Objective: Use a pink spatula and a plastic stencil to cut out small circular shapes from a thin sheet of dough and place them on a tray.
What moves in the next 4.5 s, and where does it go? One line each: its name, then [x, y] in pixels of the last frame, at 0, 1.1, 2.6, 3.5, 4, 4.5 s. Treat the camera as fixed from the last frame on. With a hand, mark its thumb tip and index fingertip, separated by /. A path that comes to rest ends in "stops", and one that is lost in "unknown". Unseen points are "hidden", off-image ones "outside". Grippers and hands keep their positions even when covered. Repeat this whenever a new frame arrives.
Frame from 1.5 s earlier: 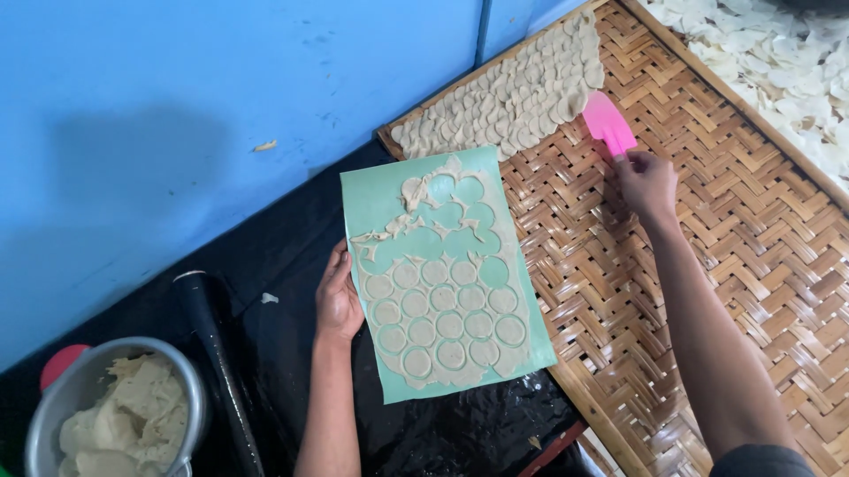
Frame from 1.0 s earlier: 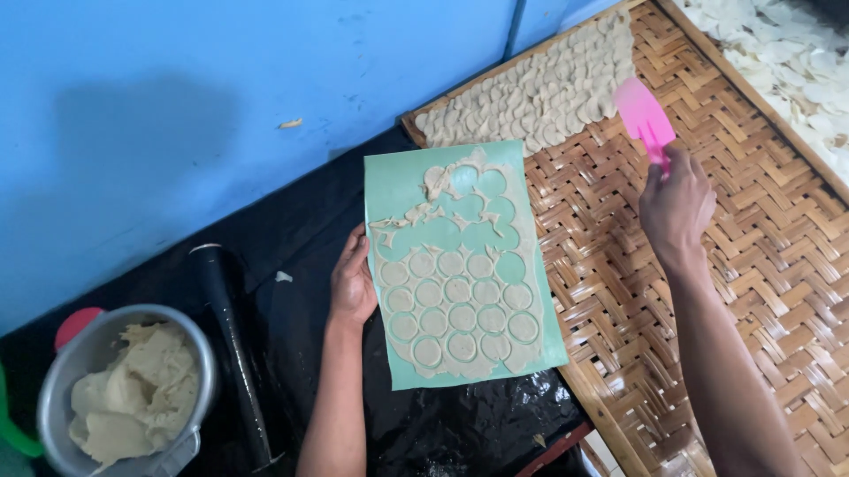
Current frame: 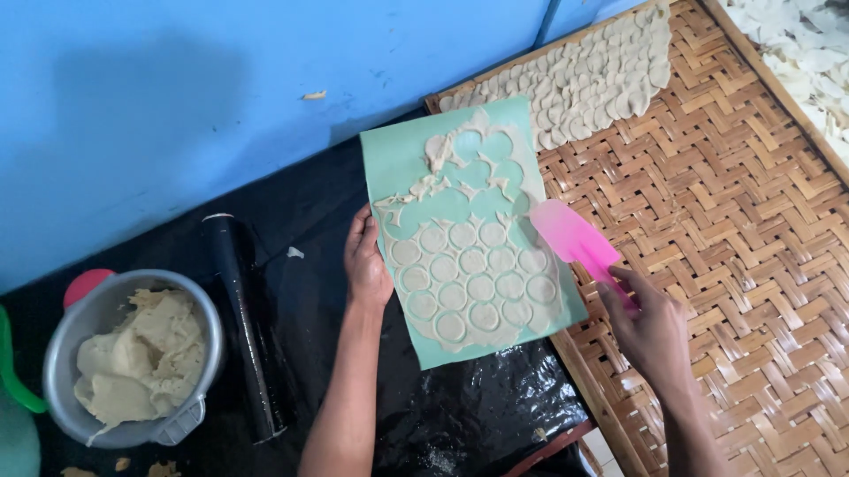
pink spatula: [584, 245] [561, 221] [601, 306] [643, 270] [592, 243] [602, 266]
green plastic sheet with dough: [470, 232] [470, 245] [493, 222] [499, 241] [473, 255] [473, 253]
small dough circle: [415, 278] [434, 304] [562, 292] [575, 205] [535, 211] [536, 209]
small dough circle: [405, 252] [416, 281] [534, 291] [573, 240] [541, 237] [541, 236]
left hand: [372, 218]/[379, 202] [372, 255]/[374, 240] [394, 278]/[414, 263] [372, 254]/[410, 238] [405, 257]/[412, 239] [405, 257]/[409, 242]
right hand: [603, 286]/[611, 270] [583, 244]/[586, 239] [545, 330]/[547, 322] [581, 330]/[579, 296] [622, 289]/[614, 282] [618, 307]/[630, 296]

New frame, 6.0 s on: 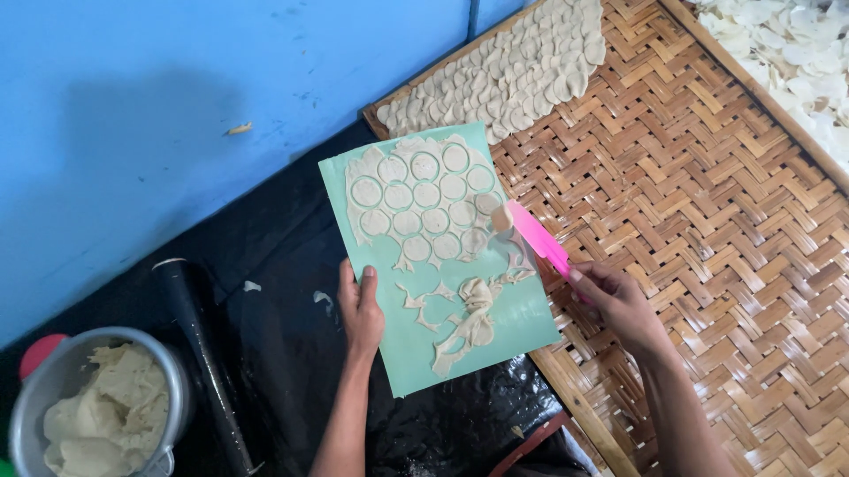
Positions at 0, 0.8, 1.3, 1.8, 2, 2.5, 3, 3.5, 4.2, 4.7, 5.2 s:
pink spatula: [540, 240] [542, 240] [532, 246] [565, 246] [557, 241] [536, 240] [562, 212] [626, 101] [629, 97] [568, 205] [569, 226]
green plastic sheet with dough: [438, 258] [438, 260] [435, 258] [436, 258] [439, 259] [438, 257] [438, 257] [458, 254] [459, 254] [464, 254] [466, 254]
small dough circle: [487, 204] [487, 205] [485, 203] [486, 203] [487, 204] [486, 201] [488, 201] [510, 200] stops
small dough circle: [501, 219] [497, 228] [492, 227] [497, 227] [498, 229] [493, 225] [523, 189] [594, 69] [587, 75] hidden hidden
small dough circle: [462, 212] [461, 215] [459, 213] [460, 213] [462, 215] [461, 211] [461, 211] [484, 208] stops
small dough circle: [479, 179] [478, 180] [476, 177] [477, 177] [478, 179] [478, 177] [479, 177] [504, 174] stops
left hand: [368, 270]/[373, 258] [370, 270]/[371, 252] [368, 269]/[369, 250] [368, 269]/[371, 251] [369, 269]/[371, 252] [370, 268]/[372, 250] [368, 268]/[373, 253] [388, 256]/[392, 242] [389, 254]/[394, 239] [394, 252]/[398, 240] [394, 258]/[400, 247]
right hand: [574, 275]/[562, 271] [576, 272]/[573, 265] [563, 281]/[567, 265] [592, 283]/[598, 265] [583, 275]/[588, 263] [570, 272]/[568, 263] [591, 253]/[584, 252] [636, 135]/[643, 137] [640, 142]/[650, 126] [586, 245]/[595, 230] [588, 263]/[599, 251]

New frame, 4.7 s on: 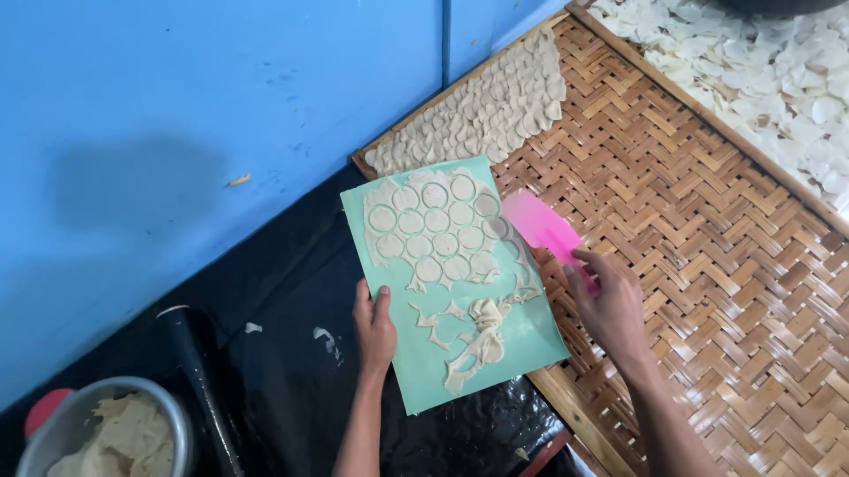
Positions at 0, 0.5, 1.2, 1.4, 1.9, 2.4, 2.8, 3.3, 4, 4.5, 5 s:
pink spatula: [547, 231] [550, 250] [545, 245] [541, 243] [545, 227] [604, 130] [599, 118] [600, 131] [532, 253] [525, 252] [513, 251]
small dough circle: [495, 228] [496, 229] [495, 229] [495, 229] [510, 205] [574, 102] [566, 93] [559, 105] hidden hidden hidden
right hand: [567, 268]/[575, 252] [571, 284]/[581, 271] [568, 277]/[573, 268] [566, 279]/[571, 268] [573, 266]/[566, 266] [613, 163]/[617, 163] [608, 147]/[613, 147] [616, 167]/[625, 157] [557, 287]/[565, 274] [551, 281]/[558, 269] [545, 282]/[545, 272]

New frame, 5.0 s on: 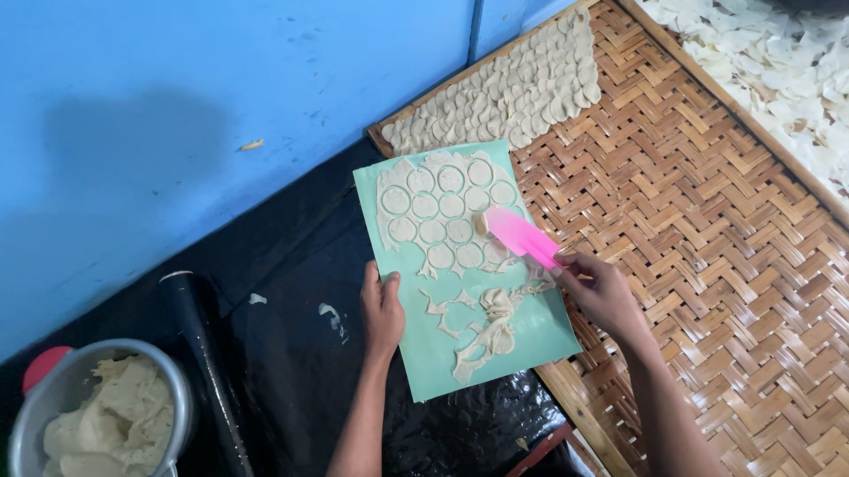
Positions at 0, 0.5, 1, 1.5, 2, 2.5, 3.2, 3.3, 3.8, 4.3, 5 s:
pink spatula: [524, 238] [523, 235] [551, 217] [568, 201] [570, 231] [563, 219] [565, 216] [564, 218] [553, 221] [555, 210] [550, 209]
small dough circle: [482, 223] [485, 217] [525, 184] [514, 203] [514, 201] [512, 201] [514, 201] [513, 201] [514, 200] [500, 199] [500, 197]
right hand: [555, 272]/[556, 262] [560, 271]/[550, 268] [582, 255]/[570, 253] [592, 234]/[597, 228] [591, 259]/[600, 254] [584, 252]/[591, 247] [586, 249]/[595, 242] [587, 249]/[595, 241] [579, 249]/[582, 246] [578, 244]/[587, 238] [572, 241]/[578, 232]

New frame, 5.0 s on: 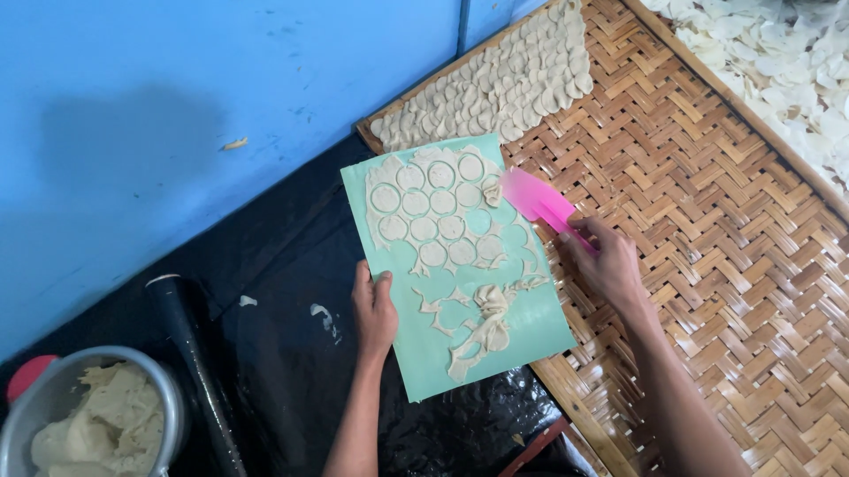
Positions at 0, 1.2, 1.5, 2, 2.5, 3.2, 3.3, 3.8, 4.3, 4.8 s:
pink spatula: [544, 204] [549, 234] [556, 208] [546, 207] [541, 207] [601, 151] [612, 137] [619, 95] [630, 96] [530, 238]
small dough circle: [492, 193] [489, 224] stops
small dough circle: [492, 184] [498, 191] [498, 190] [497, 191] [496, 192] [568, 124] [581, 111] [590, 70] [585, 74] hidden
right hand: [566, 237]/[572, 227] [581, 262]/[582, 246] [578, 242]/[585, 230] [568, 242]/[576, 231] [563, 237]/[569, 228] [615, 188]/[614, 189] [625, 173]/[630, 173] [630, 122]/[630, 132] [642, 140]/[648, 130] [556, 272]/[561, 260]

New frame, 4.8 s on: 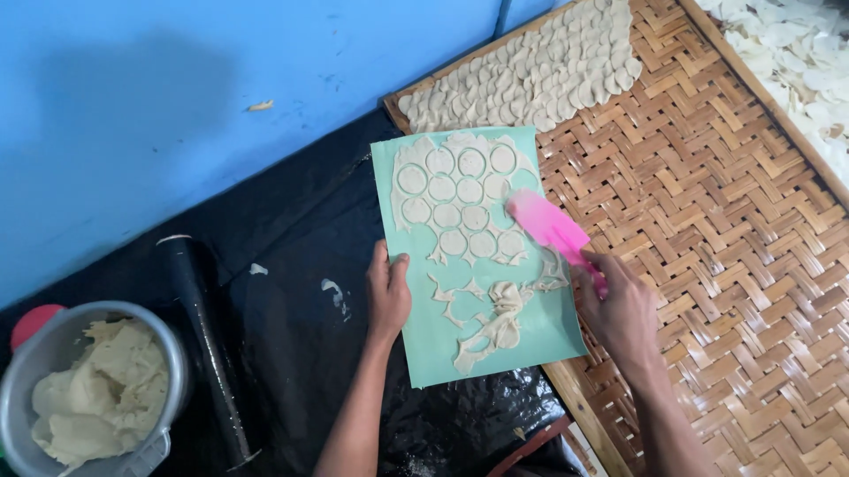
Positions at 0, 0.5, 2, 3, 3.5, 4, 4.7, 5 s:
pink spatula: [554, 231] [573, 265] [572, 266] [560, 238] [545, 243] [553, 228] [569, 238] [569, 248]
right hand: [578, 267]/[584, 256] [602, 307]/[605, 290] [606, 303]/[609, 285] [611, 259]/[603, 242] [597, 264]/[591, 245] [605, 253]/[600, 235] [613, 272]/[612, 252] [610, 284]/[605, 259]

